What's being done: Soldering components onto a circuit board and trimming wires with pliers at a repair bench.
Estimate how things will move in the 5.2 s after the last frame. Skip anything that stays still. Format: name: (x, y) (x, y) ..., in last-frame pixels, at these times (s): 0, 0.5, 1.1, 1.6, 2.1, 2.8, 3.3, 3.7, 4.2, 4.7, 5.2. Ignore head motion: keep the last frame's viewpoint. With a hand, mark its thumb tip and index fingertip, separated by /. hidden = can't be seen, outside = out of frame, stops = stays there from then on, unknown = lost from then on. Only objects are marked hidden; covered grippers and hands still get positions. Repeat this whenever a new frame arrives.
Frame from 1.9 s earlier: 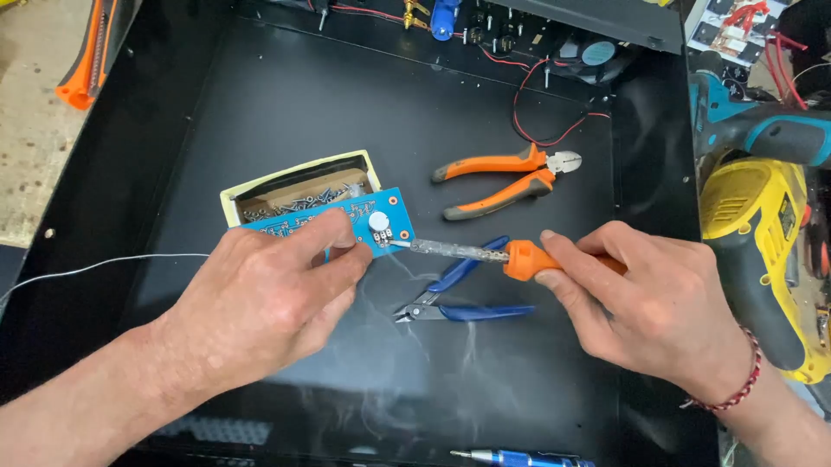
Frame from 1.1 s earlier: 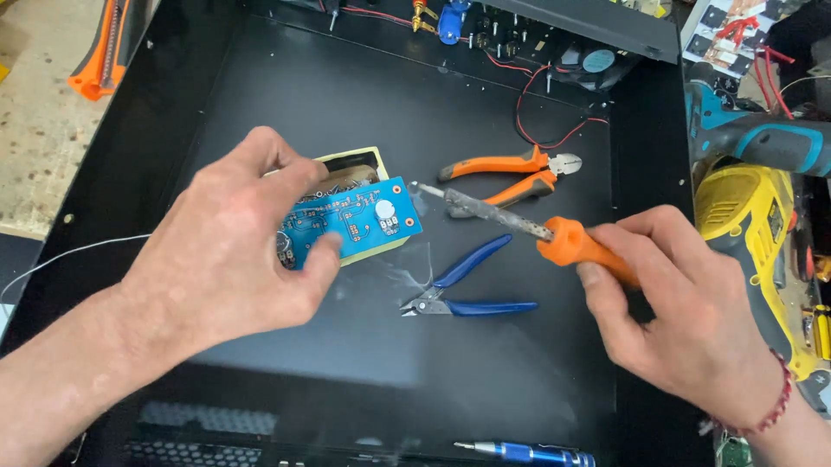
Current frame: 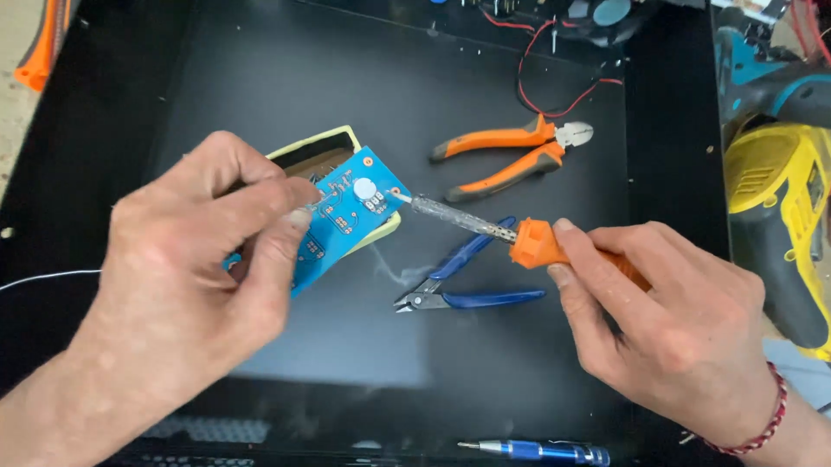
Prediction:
orange-handled soldering iron: (530, 243) (524, 251) (521, 250) (517, 251) (518, 251) (541, 253) (529, 257) (523, 257) (517, 257) stops
blue circuit board: (321, 223) (353, 207) (360, 198) (357, 200) (353, 200) (342, 217) (345, 214) (347, 211) stops
silver solder wire: (78, 271) (144, 246) (151, 240) (145, 241) (141, 239) (108, 241) (122, 249) stops
left hand: (292, 209)/(320, 203) (340, 223)/(354, 198) (347, 218)/(357, 194) (345, 216)/(356, 195) (345, 213)/(351, 196) (312, 209)/(343, 189) (328, 220)/(338, 205) (329, 223)/(343, 209) (329, 221)/(342, 211) (336, 225)/(346, 211) (328, 224)/(345, 218)
right hand: (565, 261)/(560, 231) (560, 265)/(555, 238) (554, 266)/(551, 237) (551, 264)/(549, 240) (552, 262)/(552, 244) (579, 263)/(577, 240) (559, 270)/(563, 250) (554, 273)/(557, 249) (548, 269)/(551, 249) stops

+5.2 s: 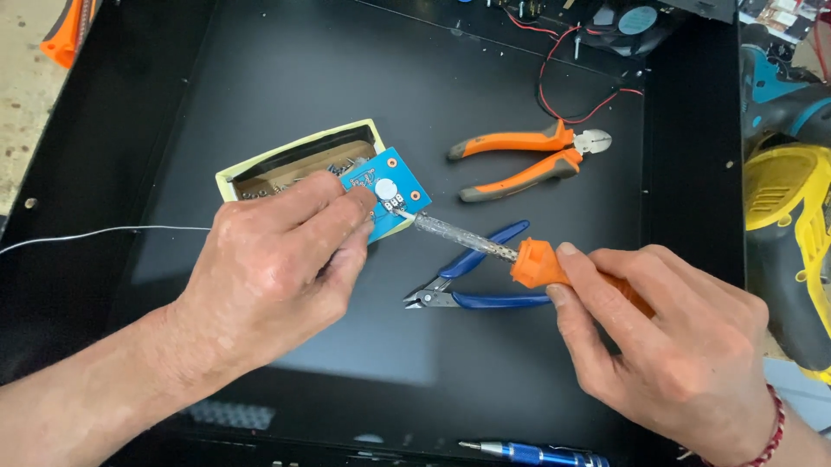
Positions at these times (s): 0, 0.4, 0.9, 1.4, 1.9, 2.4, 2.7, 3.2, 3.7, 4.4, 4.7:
orange-handled soldering iron: (530, 262) (529, 262) (530, 263) (531, 264) (561, 260) (565, 250) (566, 253) (572, 253) (585, 230) (539, 253) (501, 200)
blue circuit board: (370, 201) (372, 200) (372, 200) (376, 199) (361, 214) (344, 228) (346, 222) (356, 202) (352, 209) (344, 213) (336, 219)
silver solder wire: (149, 227) (142, 226) (142, 225) (146, 224) (114, 218) (75, 216) (86, 223) (96, 220) (281, 149) (29, 246) (1, 264)
small pale yellow box of screws: (309, 166) (309, 166) (309, 166) (309, 166) (309, 166) (309, 166) (331, 166) (335, 164) (321, 183) stops
left hand: (346, 215)/(363, 211) (348, 214)/(367, 208) (352, 213)/(366, 206) (356, 213)/(369, 203) (341, 191)/(359, 189) (326, 310)/(313, 194) (313, 284)/(315, 182) (330, 254)/(320, 198) (255, 165)/(258, 169) (259, 257)/(283, 255) (233, 260)/(252, 241)
right hand: (560, 277)/(565, 257) (560, 279)/(565, 259) (557, 281)/(565, 256) (562, 272)/(567, 260) (596, 270)/(602, 249) (597, 267)/(609, 236) (602, 263)/(611, 237) (609, 265)/(617, 241) (617, 250)/(632, 226) (575, 274)/(581, 237) (543, 219)/(544, 183)

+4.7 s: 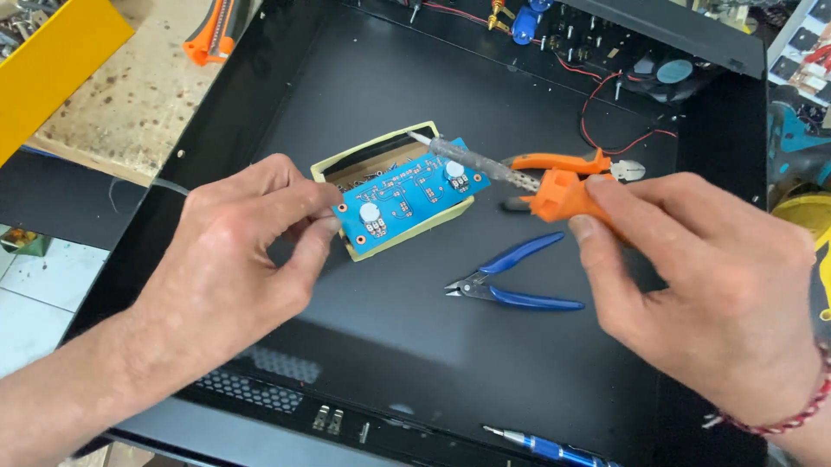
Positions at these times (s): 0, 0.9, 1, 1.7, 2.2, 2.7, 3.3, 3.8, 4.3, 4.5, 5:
orange-handled soldering iron: (552, 195) (524, 115) (525, 100) (523, 80) (477, 109) (501, 88) (518, 265) (514, 264) (507, 267) stops
silver solder wire: (173, 187) (177, 199) (180, 197) (171, 192) (218, 198) (209, 160) (149, 258) (168, 250) (174, 252) (175, 251) (186, 251)
left hand: (326, 216)/(343, 204) (340, 218)/(379, 212) (337, 217)/(378, 211) (329, 226)/(372, 190) (378, 194)/(434, 176) (382, 205)/(417, 216) (296, 291)/(324, 289) (299, 283)/(333, 278) (299, 285)/(332, 281) (295, 279)/(331, 279) (303, 266)/(339, 283)
right hand: (588, 213)/(591, 182) (506, 154)/(525, 176) (503, 145)/(508, 160) (512, 124)/(538, 156) (434, 178)/(438, 214) (446, 197)/(454, 179) (559, 282)/(544, 248) (552, 278)/(538, 245) (544, 282)/(531, 246) (545, 283)/(531, 248) (541, 288)/(535, 253)

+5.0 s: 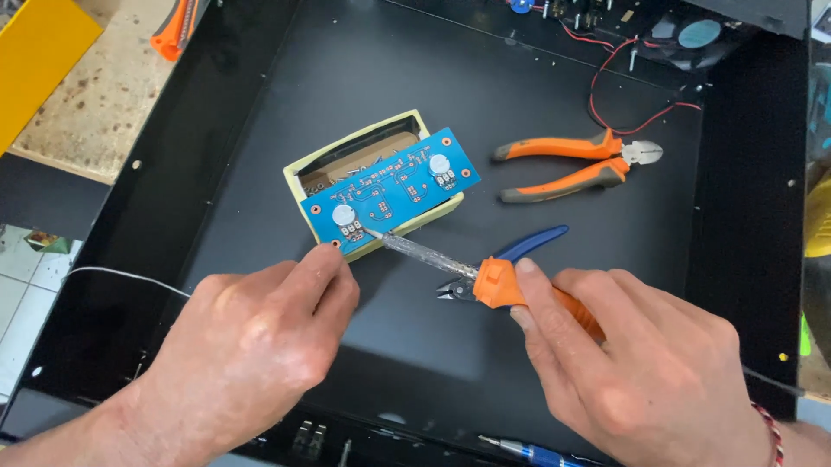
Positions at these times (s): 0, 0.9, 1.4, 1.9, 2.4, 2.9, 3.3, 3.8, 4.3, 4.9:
silver solder wire: (143, 278) (150, 274) (153, 271) (153, 270) (127, 267) (126, 241) (130, 235) (135, 235) (142, 231) (146, 231)
left hand: (276, 283)/(316, 299) (284, 277)/(314, 300) (285, 277)/(317, 297) (294, 276)/(321, 285) (291, 273)/(320, 270) (307, 259)/(328, 231) (313, 250)/(320, 246) (318, 254)/(317, 266) (327, 251)/(321, 259) (301, 257)/(323, 257)
right hand: (532, 302)/(524, 264) (536, 306)/(523, 267) (535, 306)/(524, 269) (536, 303)/(524, 267) (547, 303)/(545, 268) (538, 297)/(534, 268) (539, 295)/(531, 266) (531, 294)/(526, 263) stops

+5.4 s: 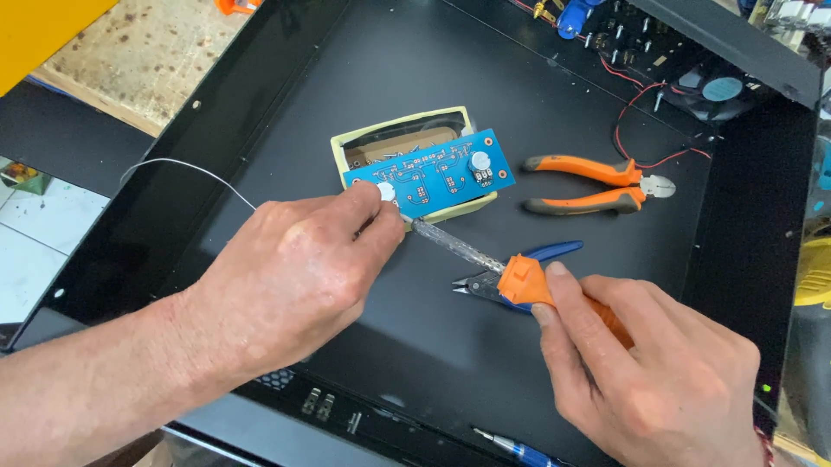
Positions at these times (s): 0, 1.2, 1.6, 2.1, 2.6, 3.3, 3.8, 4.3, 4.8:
orange-handled soldering iron: (518, 279) (517, 278) (535, 284) (543, 274) (527, 284) (517, 281) stops
silver solder wire: (205, 171) (207, 169) (193, 166) (153, 156) (182, 163) (187, 162) stops
left hand: (340, 229)/(367, 235) (348, 218)/(363, 232) (353, 223)/(369, 223) (330, 204)/(346, 218) (347, 220)/(370, 203) (351, 217)/(357, 217) (347, 216)/(341, 237) (350, 218)/(342, 234) (353, 218)/(344, 231)
right hand: (548, 295)/(554, 270) (556, 297)/(553, 269) (569, 300)/(573, 278) (576, 292)/(584, 264) (563, 302)/(564, 275) (554, 300)/(556, 273) (550, 303)/(553, 278) stops

